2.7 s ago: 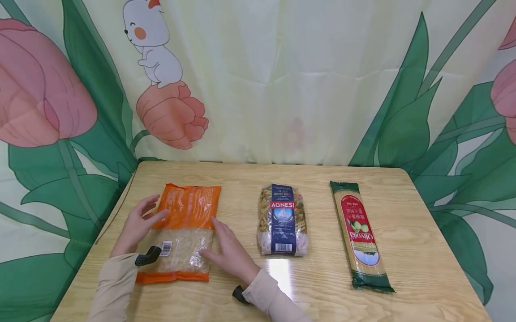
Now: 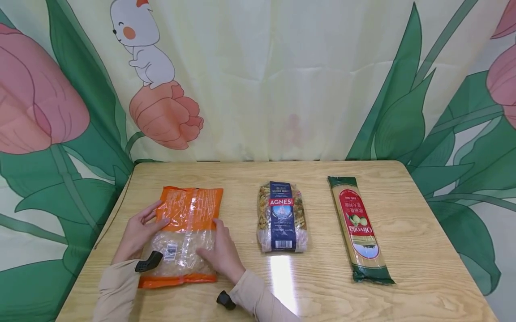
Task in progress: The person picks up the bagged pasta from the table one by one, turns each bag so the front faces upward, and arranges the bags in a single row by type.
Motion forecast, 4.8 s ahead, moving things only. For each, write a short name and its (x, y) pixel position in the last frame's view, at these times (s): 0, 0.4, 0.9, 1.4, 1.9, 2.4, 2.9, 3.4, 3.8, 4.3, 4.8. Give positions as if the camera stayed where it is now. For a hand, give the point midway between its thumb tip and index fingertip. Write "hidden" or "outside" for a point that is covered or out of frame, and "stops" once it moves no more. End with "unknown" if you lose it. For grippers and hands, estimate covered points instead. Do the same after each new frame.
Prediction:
orange and clear pasta bag: (184, 235) (189, 232) (193, 228) (194, 229) (199, 225) (203, 222) (205, 220) (210, 221) (220, 220) (223, 217) (224, 217)
left hand: (166, 209) (170, 203) (175, 201) (177, 202) (182, 199) (191, 196) (202, 197) (220, 205) (217, 207) (192, 205) (199, 204)
right hand: (205, 235) (208, 232) (210, 228) (214, 223) (219, 221) (212, 221) (213, 210) (222, 211) (232, 211) (239, 210) (242, 213)

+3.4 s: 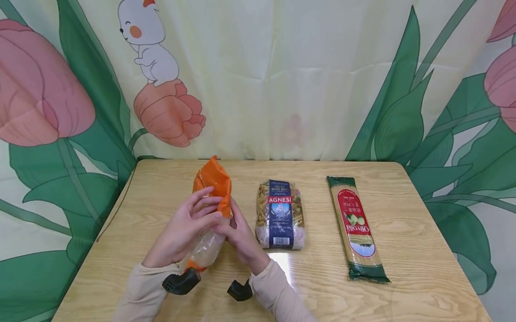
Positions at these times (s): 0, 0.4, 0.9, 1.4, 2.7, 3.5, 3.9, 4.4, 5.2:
orange and clear pasta bag: (210, 215) (219, 214) (222, 212) (223, 212) (215, 212) (217, 215) (217, 215) (216, 223) (212, 227)
left hand: (219, 200) (216, 202) (192, 200) (199, 200) (192, 196) (187, 201) (191, 202) (192, 206) (191, 206)
right hand: (221, 206) (231, 206) (238, 206) (241, 209) (232, 209) (235, 212) (236, 212) (242, 208) (242, 215)

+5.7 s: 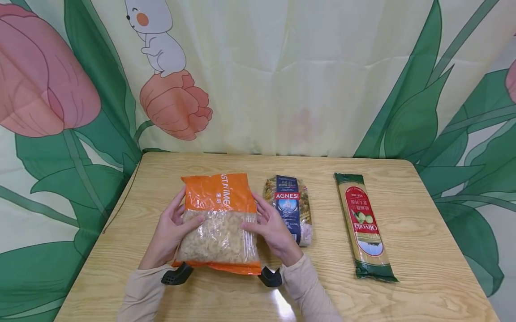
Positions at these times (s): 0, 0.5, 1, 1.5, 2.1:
orange and clear pasta bag: (218, 223) (214, 218) (209, 212) stops
right hand: (248, 208) (245, 204) (238, 200) (233, 202) (230, 202)

